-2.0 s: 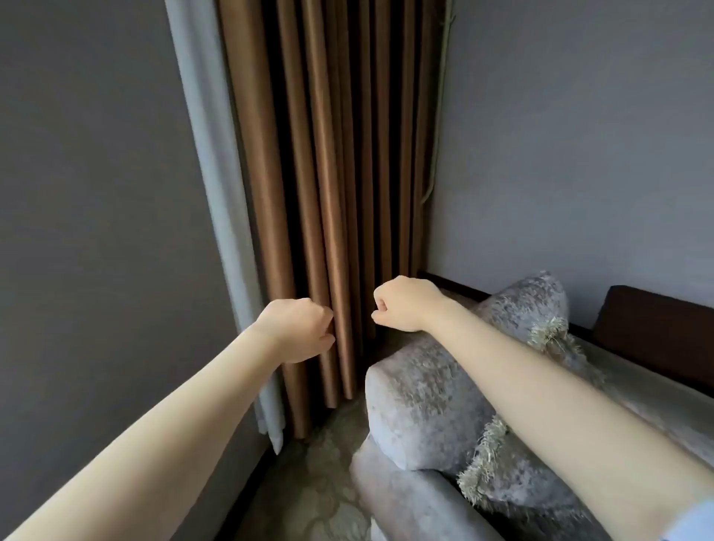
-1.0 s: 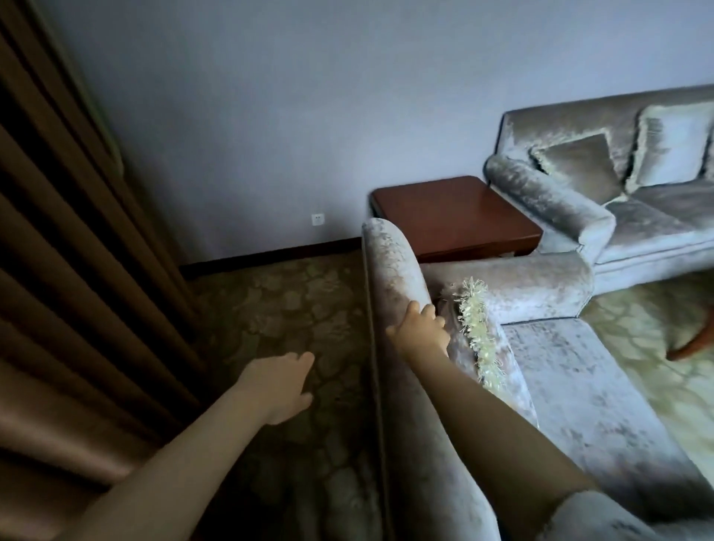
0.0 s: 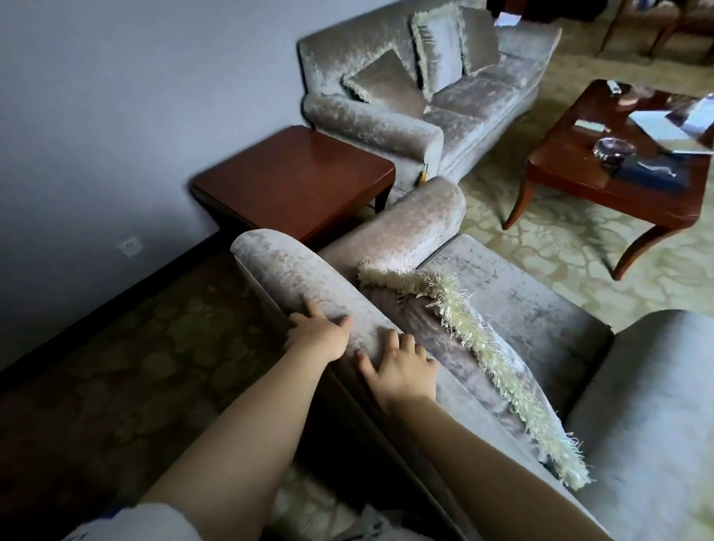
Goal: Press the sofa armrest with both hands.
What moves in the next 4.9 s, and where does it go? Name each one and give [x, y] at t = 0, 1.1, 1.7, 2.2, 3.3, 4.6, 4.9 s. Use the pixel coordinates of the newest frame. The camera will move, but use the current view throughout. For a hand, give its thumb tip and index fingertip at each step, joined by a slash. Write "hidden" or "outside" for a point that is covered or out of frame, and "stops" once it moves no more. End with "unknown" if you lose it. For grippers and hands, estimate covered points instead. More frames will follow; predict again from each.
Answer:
grey velvet armchair: [496, 329] [508, 312] [497, 297] [484, 300] [487, 298] [516, 319] [515, 311]
left hand: [345, 311]/[300, 290] [378, 308]/[359, 279] [398, 311]/[394, 311] [406, 319]/[396, 317] [416, 318]/[403, 321] [548, 444]/[529, 399] [542, 443]/[527, 396]
right hand: [360, 351]/[390, 334] [409, 338]/[427, 340] [437, 340]/[444, 351] [451, 345]/[455, 359] [450, 338]/[453, 354] [581, 459]/[599, 477] [585, 458]/[599, 477]

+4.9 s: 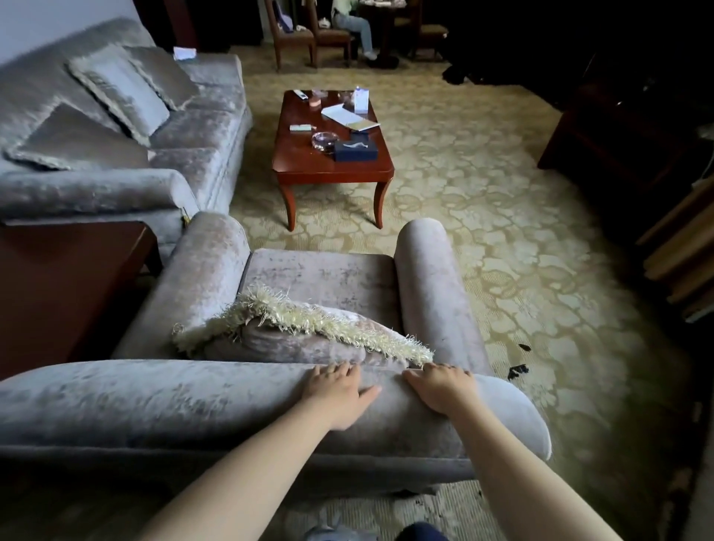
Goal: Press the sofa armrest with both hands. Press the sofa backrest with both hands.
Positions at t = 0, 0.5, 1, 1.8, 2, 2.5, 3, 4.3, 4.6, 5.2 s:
grey velvet armchair: [324, 296] [326, 290] [328, 273] [352, 264] [319, 257] [265, 277] [260, 254] [346, 260] [367, 256] [373, 243]
left hand: [379, 384]/[356, 357] [382, 375]/[360, 354] [405, 332]/[383, 336] [309, 330]/[284, 332] [234, 351]/[200, 345] [186, 362]/[165, 348] [179, 329]/[167, 338] [425, 320]/[399, 311] [442, 311]/[418, 310] [447, 300]/[426, 304]
right hand: [407, 369]/[423, 373] [393, 366]/[406, 366] [421, 336]/[428, 340] [336, 326]/[337, 329] [270, 348]/[278, 343] [194, 352]/[209, 346] [185, 329]/[204, 340] [440, 311]/[448, 323] [450, 315]/[454, 318] [456, 301]/[457, 303]

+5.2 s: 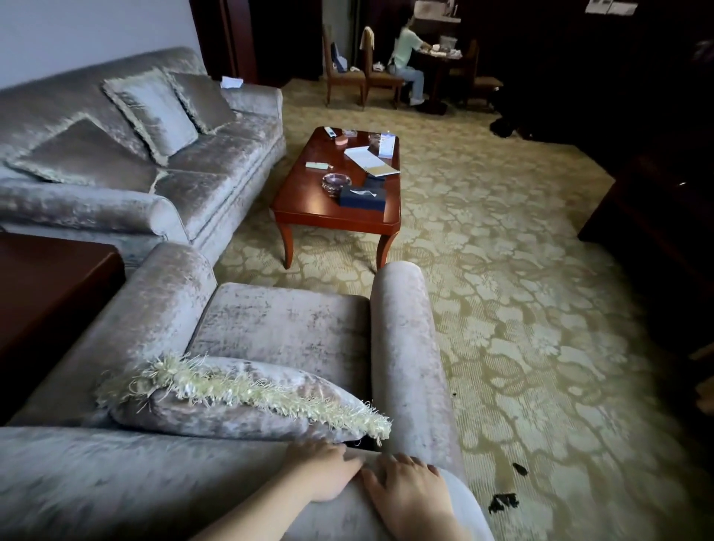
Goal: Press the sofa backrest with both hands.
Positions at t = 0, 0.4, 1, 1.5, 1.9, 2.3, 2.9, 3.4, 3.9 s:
grey velvet armchair: [281, 348] [275, 356] [227, 370] [113, 370] [109, 360] [130, 328] [109, 341] [163, 349] [233, 366]
left hand: [359, 454]/[342, 443] [375, 448]/[357, 463] [180, 469]/[171, 440] outside outside outside outside [98, 527]/[121, 445] [287, 482]/[260, 440]
right hand: [363, 467]/[376, 459] [408, 470]/[413, 464] [296, 466]/[323, 469] outside/[64, 450] outside/[45, 444] outside/[34, 410] [50, 425]/[91, 419] [253, 467]/[297, 459] [329, 497]/[352, 471]

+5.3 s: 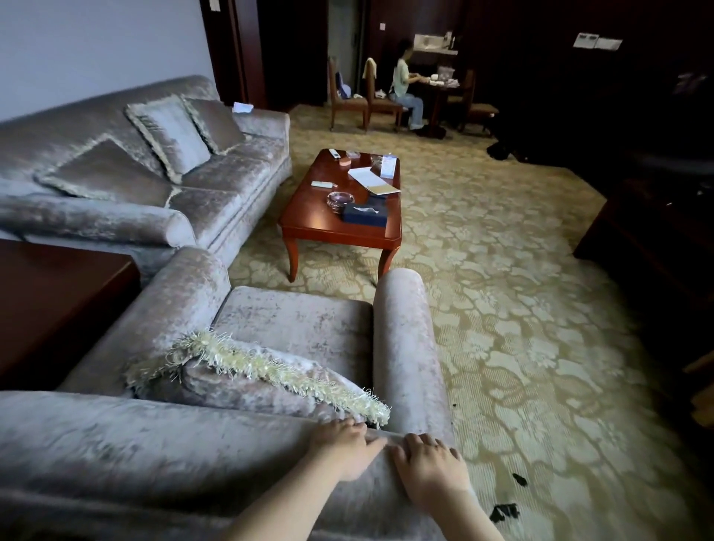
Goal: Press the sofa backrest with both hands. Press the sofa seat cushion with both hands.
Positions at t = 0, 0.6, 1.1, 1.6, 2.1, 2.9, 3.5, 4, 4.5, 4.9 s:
grey velvet armchair: [292, 340] [293, 330] [293, 323] [284, 339] [213, 323] [147, 324] [150, 313] [161, 307] [156, 316] [213, 312]

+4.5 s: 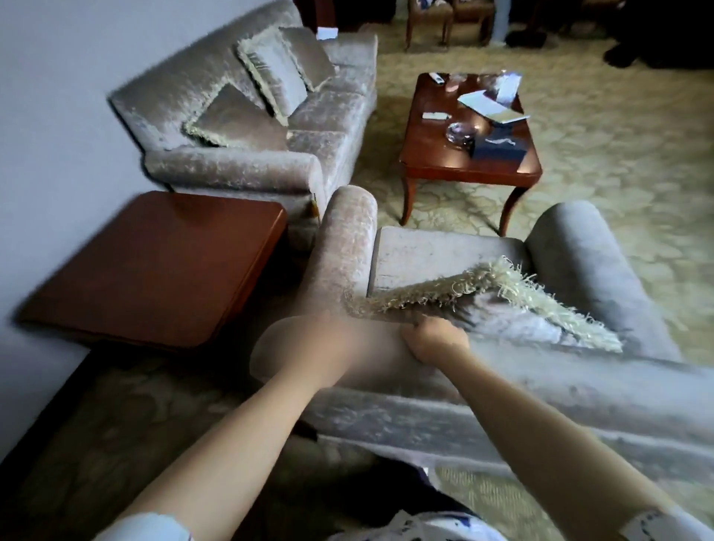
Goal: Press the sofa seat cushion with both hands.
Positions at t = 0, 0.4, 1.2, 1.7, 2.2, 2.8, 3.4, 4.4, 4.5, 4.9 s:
grey velvet armchair: [452, 268] [506, 265] [563, 284] [554, 273] [558, 280] [467, 271] [437, 267] [434, 263] [434, 259] [438, 248]
left hand: [362, 338]/[339, 313] [533, 370]/[498, 337] [661, 365]/[628, 362] [658, 342]/[638, 345] [658, 364]/[622, 353] [395, 350]/[370, 316] [366, 341]/[355, 326] [350, 319]/[332, 317] [350, 319]/[331, 317] [345, 300]/[329, 302]
right hand: [404, 324]/[411, 325] [578, 357]/[584, 361] [679, 368]/[663, 372] [682, 353]/[680, 364] [673, 361]/[673, 364] [386, 336]/[406, 331] [380, 326]/[391, 328] [356, 314]/[368, 317] [356, 314]/[368, 317] [356, 300]/[368, 310]

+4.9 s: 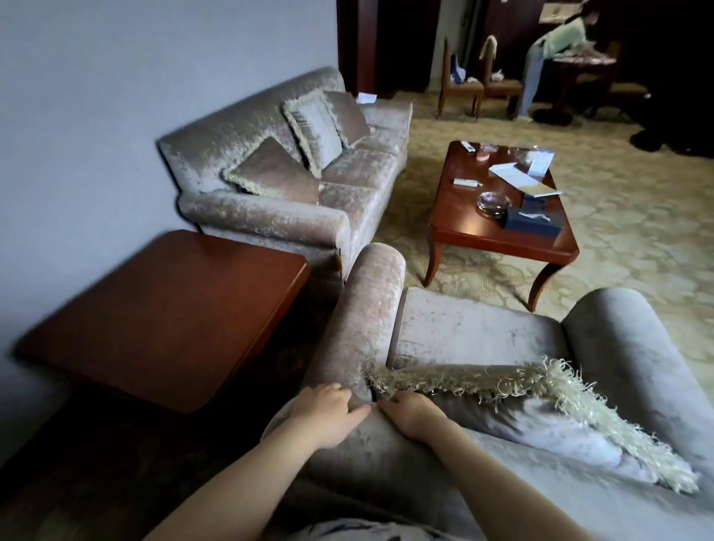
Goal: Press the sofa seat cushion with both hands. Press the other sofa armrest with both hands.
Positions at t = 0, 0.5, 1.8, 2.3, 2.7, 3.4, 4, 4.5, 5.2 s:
grey velvet armchair: [480, 351] [484, 364] [513, 365] [590, 382] [636, 401] [632, 378] [626, 391] [557, 365] [473, 355]
left hand: [368, 405]/[346, 399] [364, 426]/[340, 412] [352, 417]/[340, 393] [528, 452]/[493, 425] [710, 526]/[634, 476] outside/[712, 490] outside/[688, 495] [508, 470]/[472, 428] [367, 429]/[351, 396]
right hand: [379, 401]/[390, 411] [391, 420]/[399, 424] [438, 439]/[452, 433] [711, 517]/[713, 529] outside outside outside [533, 459]/[537, 452] [373, 416]/[388, 414]

